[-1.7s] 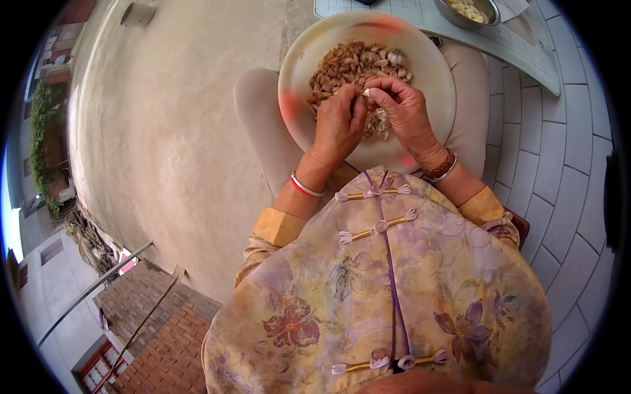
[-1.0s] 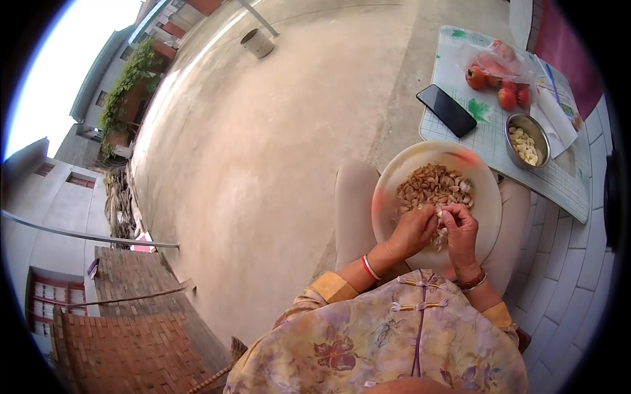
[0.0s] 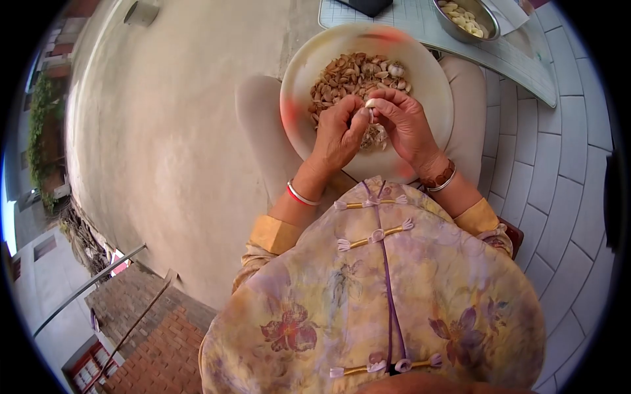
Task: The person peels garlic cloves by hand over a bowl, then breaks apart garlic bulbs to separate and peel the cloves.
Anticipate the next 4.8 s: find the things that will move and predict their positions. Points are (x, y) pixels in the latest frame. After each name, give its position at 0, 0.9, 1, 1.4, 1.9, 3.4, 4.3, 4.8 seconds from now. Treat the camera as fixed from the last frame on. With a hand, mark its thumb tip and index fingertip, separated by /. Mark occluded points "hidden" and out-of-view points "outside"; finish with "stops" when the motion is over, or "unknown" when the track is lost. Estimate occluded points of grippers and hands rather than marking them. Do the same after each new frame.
left hand: (363, 111)/(366, 115) (353, 108)/(359, 117) (354, 106)/(361, 113) (349, 104)/(355, 114) (369, 113)/(370, 123) (361, 113)/(374, 111) (367, 118)/(365, 116) (365, 118)/(370, 120)
right hand: (380, 100)/(373, 97) (381, 104)/(367, 95) (382, 104)/(370, 91) (377, 110)/(371, 92) (377, 113)/(373, 99) (372, 113)/(365, 104) (376, 111)/(369, 101) (380, 111)/(369, 103)

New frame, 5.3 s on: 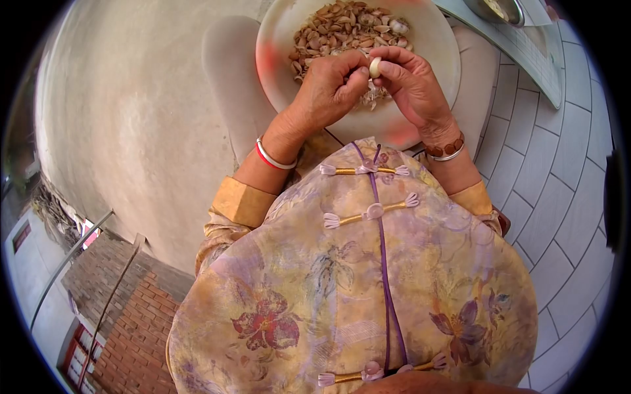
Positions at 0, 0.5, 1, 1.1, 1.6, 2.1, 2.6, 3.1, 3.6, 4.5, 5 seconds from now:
white garlic clove: (375, 67) (379, 62) (383, 60) (382, 59) (374, 60) (370, 62) (372, 59) (378, 51) (438, 28) hidden hidden
left hand: (367, 69)/(368, 76) (373, 70)/(367, 69) (372, 66)/(365, 71) (371, 65)/(366, 72) (368, 64)/(365, 73) (364, 62)/(362, 75) (359, 54)/(361, 70) (356, 55)/(351, 68) (355, 51)/(352, 53) (317, 32)/(321, 28) (300, 29)/(306, 25)
right hand: (384, 65)/(372, 54) (386, 63)/(374, 50) (392, 61)/(385, 45) (391, 62)/(385, 45) (381, 69)/(380, 59) (376, 73)/(376, 63) (379, 67)/(376, 56) (397, 51)/(387, 47) (456, 28)/(447, 25) (395, 45)/(392, 39) (342, 100)/(342, 94)

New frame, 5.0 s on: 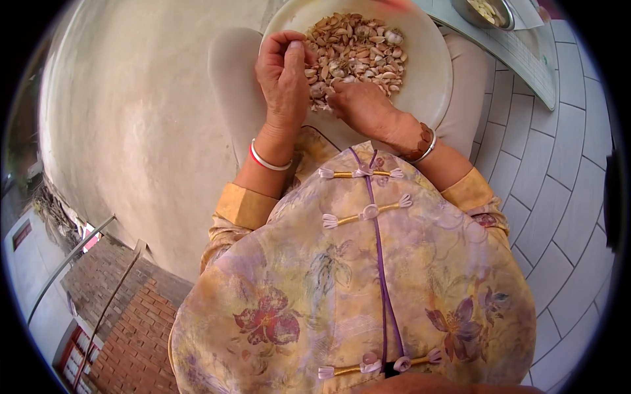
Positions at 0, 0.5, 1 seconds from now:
right hand: (339, 109)/(339, 103) (343, 81)/(339, 74) (314, 81)/(317, 78)

